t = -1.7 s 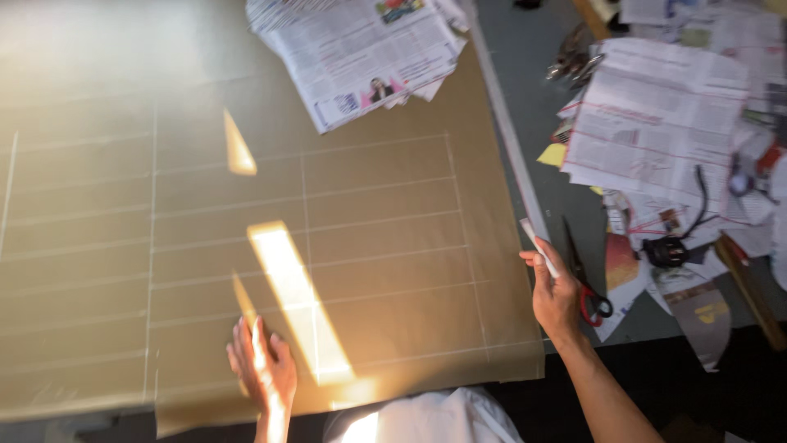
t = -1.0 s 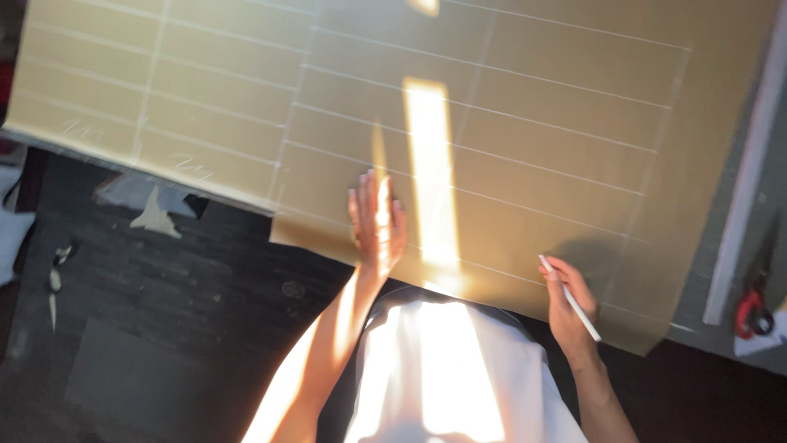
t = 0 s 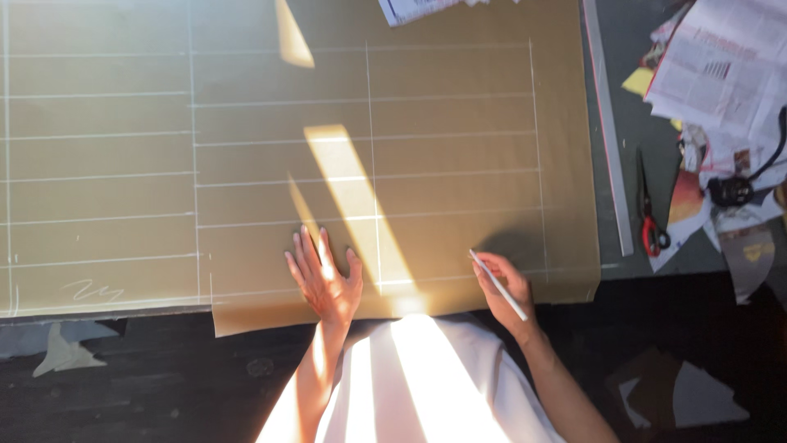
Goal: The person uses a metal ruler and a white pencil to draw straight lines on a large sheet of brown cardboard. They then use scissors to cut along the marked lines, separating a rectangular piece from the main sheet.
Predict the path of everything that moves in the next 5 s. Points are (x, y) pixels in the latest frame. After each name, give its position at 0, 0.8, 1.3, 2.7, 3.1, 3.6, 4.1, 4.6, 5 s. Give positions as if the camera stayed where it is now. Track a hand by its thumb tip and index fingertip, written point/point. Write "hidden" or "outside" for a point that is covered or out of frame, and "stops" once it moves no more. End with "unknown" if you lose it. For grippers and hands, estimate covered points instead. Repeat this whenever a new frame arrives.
white pencil: (498, 284) (482, 286) (502, 282) (355, 276) (371, 261) (567, 295) (641, 209) (590, 168) (592, 147)
left hand: (349, 251)/(322, 228) (347, 253)/(322, 231) (347, 253)/(320, 230) (293, 289)/(263, 264) (293, 288)/(262, 262) (304, 287)/(282, 260) (393, 262)/(377, 234) (461, 258)/(440, 238) (453, 263)/(433, 245)
right hand: (476, 268)/(478, 256) (456, 280)/(453, 269) (479, 274)/(473, 265) (320, 280)/(318, 272) (353, 263)/(353, 258) (555, 284)/(561, 269) (657, 194)/(667, 174) (632, 146)/(638, 124) (635, 123)/(645, 102)

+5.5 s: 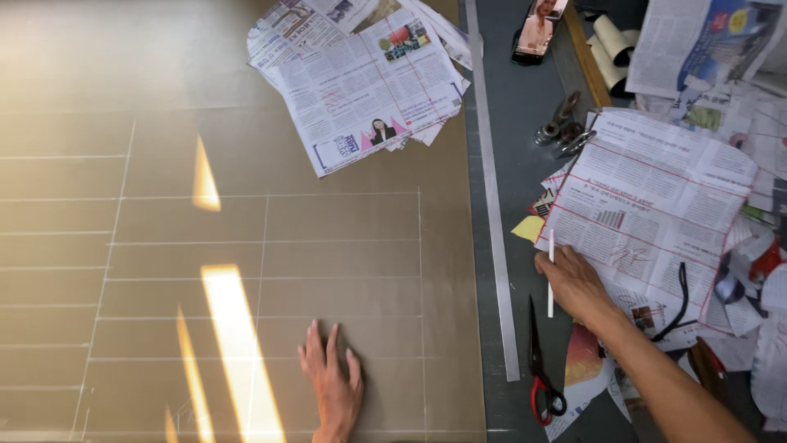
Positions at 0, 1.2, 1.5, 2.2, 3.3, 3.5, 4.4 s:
red and black scissors: (539, 372) (547, 357) (539, 350) (540, 366) outside outside outside
stack of newspaper patterns with a woman's photo: (363, 86) (340, 72) stops
left hand: (349, 354)/(334, 330) (376, 161)/(378, 142) (386, 236)/(385, 209) (386, 372)/(376, 343) (386, 390)/(381, 366) (390, 428)/(388, 398) outside
right hand: (555, 274)/(543, 267) (554, 381)/(558, 363) (545, 376)/(553, 359) (543, 388)/(550, 370) outside outside outside

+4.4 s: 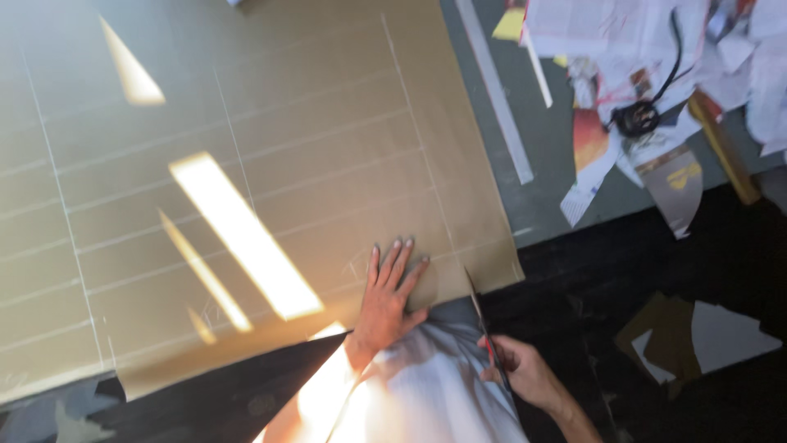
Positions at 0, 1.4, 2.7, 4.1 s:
left hand: (426, 308)/(427, 254) (426, 317)/(427, 262) (430, 313)/(442, 271) (432, 319)/(447, 289)
right hand: (478, 373)/(478, 344) (477, 372)/(477, 345) (470, 379)/(472, 354) (466, 389)/(470, 371)

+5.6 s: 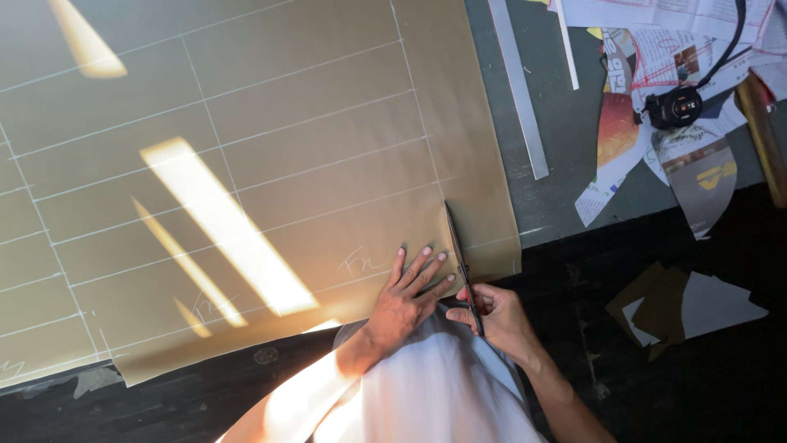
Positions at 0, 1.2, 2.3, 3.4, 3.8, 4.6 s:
red and black scissors: (462, 267) (441, 192) (421, 115) (401, 36) (398, 31) (400, 22)
left hand: (435, 303)/(454, 277) (433, 299)/(450, 273) (429, 294)/(445, 267) (427, 295)/(442, 267) (428, 296)/(444, 267) (437, 276)/(432, 265)
right hand: (449, 315)/(459, 303) (426, 231)/(434, 223) (402, 146)/(413, 148) (383, 75)/(395, 84) (380, 71)/(393, 78) (379, 62)/(393, 70)

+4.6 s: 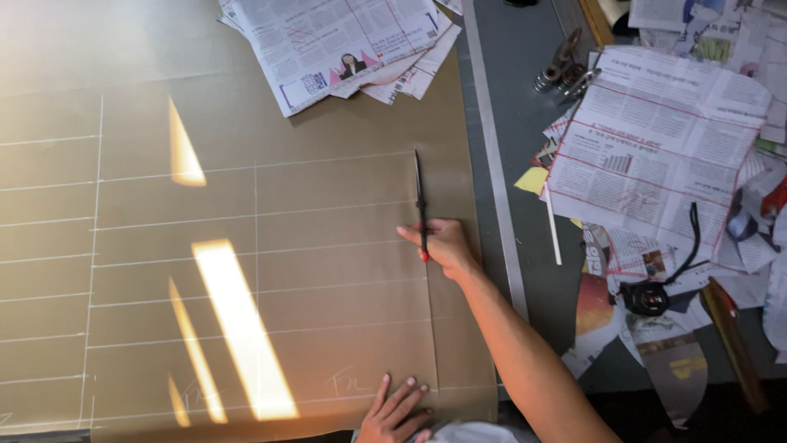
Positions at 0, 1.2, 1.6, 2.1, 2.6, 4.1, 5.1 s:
red and black scissors: (421, 207) (446, 269) (442, 266) (441, 259) (442, 257) (491, 314) (491, 313)
left hand: (428, 430)/(424, 417) (380, 368)/(355, 351) (382, 371)/(354, 352) (383, 377)/(351, 360) (385, 375)/(352, 358) (383, 367)/(392, 366) (388, 365)/(393, 363)
right hand: (400, 232)/(410, 237) (438, 301)/(440, 299) (436, 298)/(437, 297) (435, 291)/(435, 290) (436, 289)/(437, 288) (503, 358)/(506, 340) (504, 356)/(507, 339)

